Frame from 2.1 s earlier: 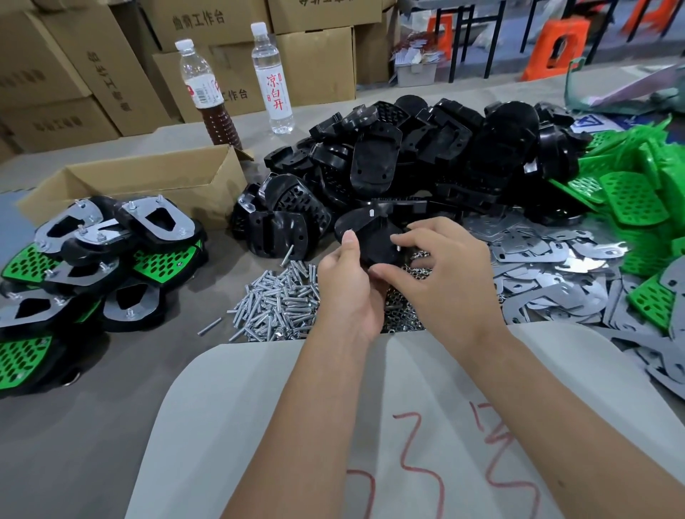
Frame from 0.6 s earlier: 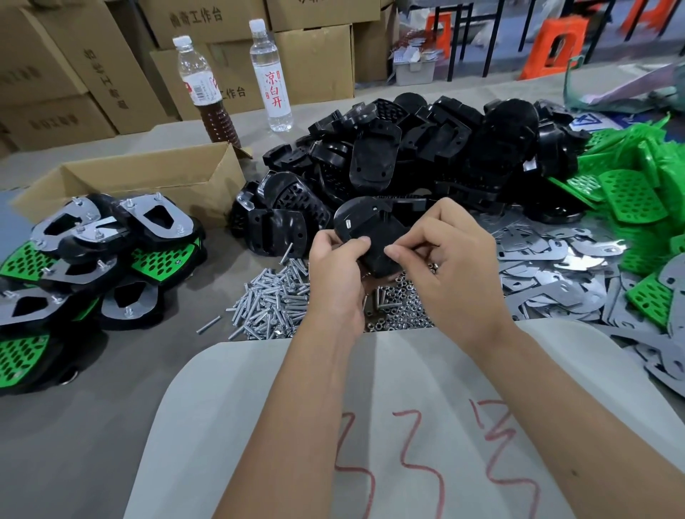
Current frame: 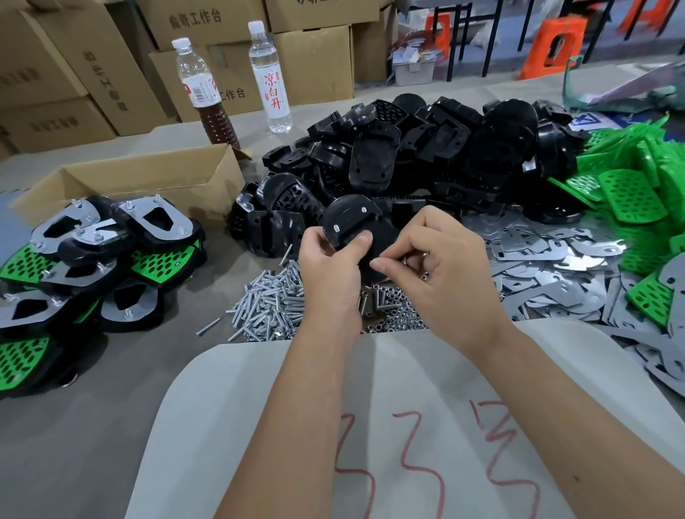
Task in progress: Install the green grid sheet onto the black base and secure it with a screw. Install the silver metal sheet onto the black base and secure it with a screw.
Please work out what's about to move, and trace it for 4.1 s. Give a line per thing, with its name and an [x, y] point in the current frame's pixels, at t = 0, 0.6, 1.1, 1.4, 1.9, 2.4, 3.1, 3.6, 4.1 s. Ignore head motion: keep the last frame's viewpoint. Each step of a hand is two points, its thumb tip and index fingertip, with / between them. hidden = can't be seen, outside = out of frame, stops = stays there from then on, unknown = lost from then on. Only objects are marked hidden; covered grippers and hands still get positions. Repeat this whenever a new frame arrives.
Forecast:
black plastic base: [360, 232] [356, 230] [443, 241] [570, 261] [566, 257] [543, 246] [577, 255] [552, 240] [411, 242]
curved silver metal sheet: hidden hidden hidden hidden hidden hidden [681, 325] outside [471, 186]
left hand: [370, 238]/[350, 235] [361, 237]/[338, 227] [444, 242]/[424, 232] [568, 261]/[546, 244] [577, 253]/[543, 243] [550, 243]/[518, 238] [576, 254]/[551, 243] [551, 241]/[528, 234] [413, 244]/[394, 236]
right hand: [376, 261]/[387, 267] [381, 255]/[389, 265] [489, 201]/[476, 236] [657, 305]/[642, 299] [650, 308]/[656, 310] [658, 228]/[658, 222] [662, 349]/[676, 305] [672, 246]/outside [477, 190]/[460, 187]

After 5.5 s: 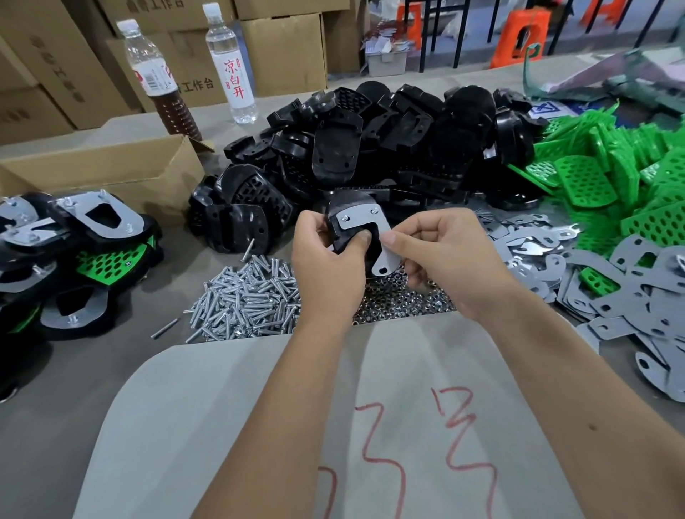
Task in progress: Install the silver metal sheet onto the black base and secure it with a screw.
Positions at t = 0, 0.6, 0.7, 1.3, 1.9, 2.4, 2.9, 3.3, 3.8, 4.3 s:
black plastic base: [359, 230] [363, 236] [365, 236] [371, 229] [379, 223] [370, 219] [366, 227] [354, 252] stops
curved silver metal sheet: [378, 223] [382, 224] [384, 224] [393, 212] [401, 208] [389, 203] [381, 208] [364, 234] stops
left hand: [365, 232]/[342, 228] [386, 241]/[351, 226] [387, 241]/[354, 225] [383, 244]/[361, 221] [383, 259]/[377, 211] [378, 257]/[371, 219] [336, 228]/[357, 209] [339, 215]/[354, 224] [335, 212]/[346, 217] [345, 228]/[347, 214]
right hand: [381, 232]/[387, 249] [385, 233]/[391, 252] [388, 233]/[392, 252] [395, 222]/[397, 237] [402, 220]/[405, 233] [397, 220]/[404, 234] [390, 225]/[398, 239] [374, 247]/[383, 258] [373, 244]/[380, 255] [375, 242]/[386, 223]

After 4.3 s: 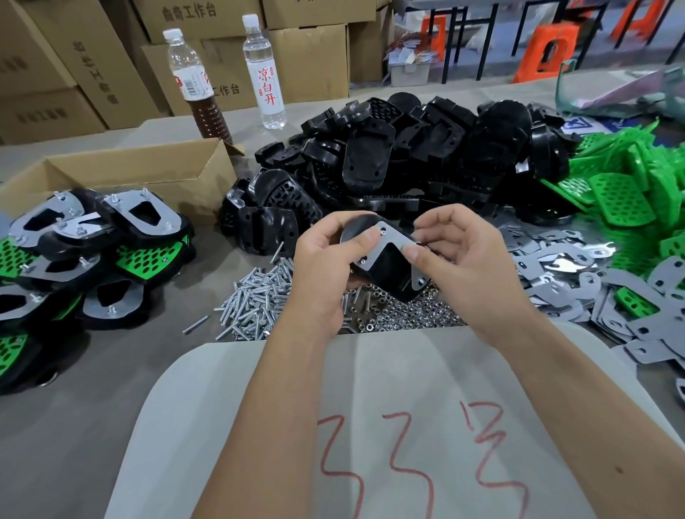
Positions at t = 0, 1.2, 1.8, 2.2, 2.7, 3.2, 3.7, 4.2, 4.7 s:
black plastic base: [384, 257] [419, 247] [419, 245] [426, 243] [416, 233] [395, 232] [381, 231] [389, 240] [391, 242]
curved silver metal sheet: [395, 241] [410, 232] [411, 228] [415, 227] [413, 214] [391, 213] [380, 212] [391, 220] [391, 219]
curved silver metal sheet: hidden hidden hidden hidden [546, 255] [514, 175] [404, 240] [401, 250] [401, 250]
left hand: [377, 236]/[379, 222] [398, 254]/[384, 240] [404, 261]/[403, 246] [406, 257]/[407, 245] [399, 245]/[399, 240] [379, 238]/[380, 237] [378, 242]/[371, 243] [377, 243]/[381, 242] [380, 244]/[381, 247]
right hand: [406, 250]/[418, 233] [436, 219]/[443, 216] [436, 218]/[441, 219] [442, 214]/[445, 218] [522, 272]/[515, 258] [514, 177]/[513, 196] [416, 246]/[421, 225] [411, 262]/[413, 251] [412, 254]/[420, 234]

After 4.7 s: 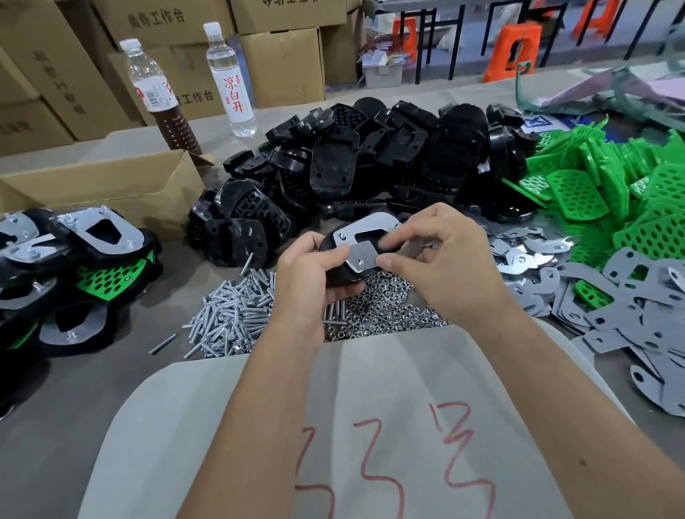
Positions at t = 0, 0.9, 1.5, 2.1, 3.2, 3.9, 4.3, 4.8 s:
black plastic base: [358, 248] [368, 241] [370, 244] [377, 239] [355, 234] [359, 234] [364, 232] [366, 234]
curved silver metal sheet: [356, 226] [363, 216] [367, 222] [370, 217] [343, 212] [351, 218] [358, 217] [361, 218]
curved silver metal sheet: [367, 256] [388, 245] [391, 253] [393, 249] [369, 236] [376, 245] [392, 216] [397, 219]
small steel nut: hidden hidden hidden hidden hidden [399, 234] [363, 254] [368, 258]
left hand: [347, 251]/[347, 253] [349, 257]/[353, 252] [359, 256]/[359, 255] [357, 250]/[364, 244] [339, 244]/[344, 239] [346, 242]/[345, 237] [356, 243]/[354, 240] [361, 250]/[354, 252]
right hand: [378, 260]/[384, 239] [390, 243]/[408, 206] [395, 243]/[408, 208] [393, 237]/[412, 209] [407, 246]/[404, 254] [398, 240]/[395, 227] [367, 260]/[368, 253] [367, 261]/[374, 258]

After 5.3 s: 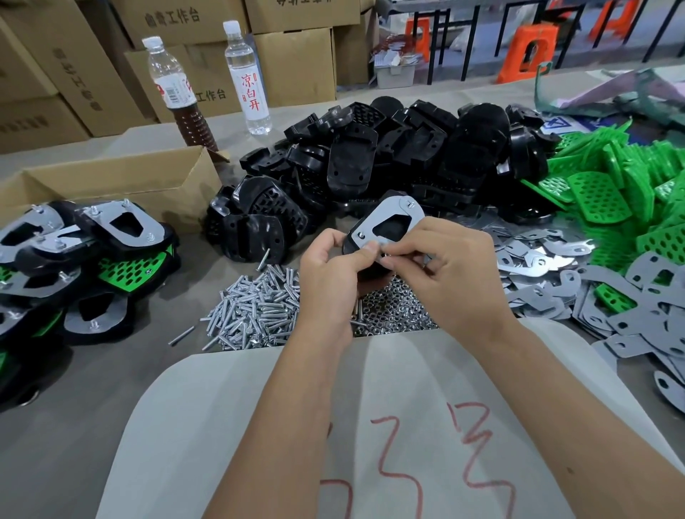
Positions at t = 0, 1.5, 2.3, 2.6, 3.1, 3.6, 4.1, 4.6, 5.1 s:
curved silver metal sheet: [375, 216] [369, 216] [371, 217] [374, 214] [364, 211] [359, 209] [358, 209] [376, 208] [376, 213]
curved silver metal sheet: [410, 219] [405, 222] [405, 221] [404, 229] [390, 230] [385, 233] [384, 233] [407, 221] [405, 209]
left hand: [376, 249]/[369, 250] [373, 250]/[361, 256] [373, 252]/[362, 256] [377, 251]/[365, 253] [369, 247]/[357, 256] [366, 247]/[355, 253] [363, 245]/[356, 249] [380, 244]/[364, 254] [380, 237]/[360, 261]
right hand: [387, 255]/[388, 252] [385, 250]/[381, 252] [387, 257]/[380, 248] [383, 253]/[394, 254] [392, 240]/[388, 254] [410, 230]/[405, 265] [417, 224]/[402, 260] [395, 250]/[393, 248] [389, 232]/[406, 250]

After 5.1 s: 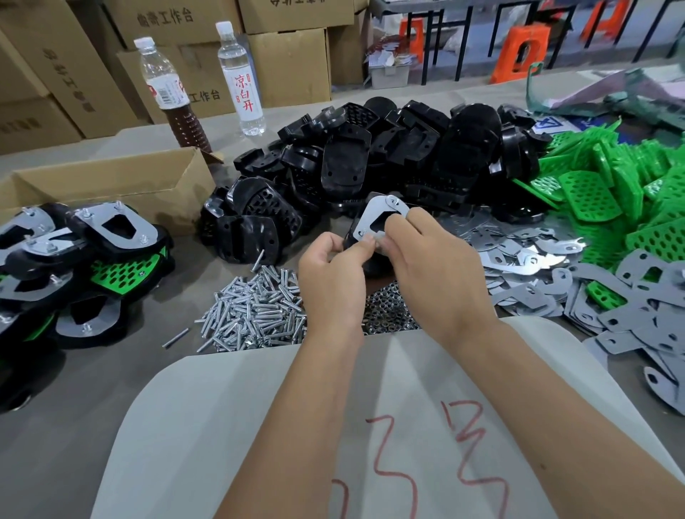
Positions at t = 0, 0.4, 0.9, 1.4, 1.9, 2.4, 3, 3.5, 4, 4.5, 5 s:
black plastic base: [377, 231] [387, 222] [378, 220] [350, 222] [357, 222] [394, 233] [398, 237] [394, 239] [395, 226] [401, 226] [396, 240]
curved silver metal sheet: [370, 213] [385, 205] [374, 202] [347, 204] [353, 202] [400, 219] [412, 220] [408, 220] [405, 209] [418, 212] [413, 224]
curved silver metal sheet: [399, 209] [416, 212] [400, 213] [370, 228] [376, 229] [403, 257] hidden hidden [423, 205] [414, 222] [406, 239]
small steel nut: hidden hidden hidden hidden [399, 244] [390, 242] [396, 243] [395, 241] [394, 231] [390, 235] [386, 238]
left hand: [374, 237]/[354, 261] [385, 235]/[367, 264] [379, 232]/[361, 262] [347, 235]/[340, 245] [349, 238]/[339, 240] [390, 246]/[377, 240] [400, 264]/[389, 249] [395, 260]/[389, 245] [392, 250]/[386, 238] [397, 255]/[390, 236] [397, 260]/[386, 248]
right hand: [383, 232]/[401, 249] [401, 226]/[420, 262] [406, 241]/[410, 251] [386, 273]/[407, 275] [404, 237]/[402, 239] [400, 245]/[396, 238] [400, 250]/[400, 241] [401, 246]/[396, 241] [397, 234]/[402, 234] [406, 221]/[420, 257] [396, 235]/[411, 267]

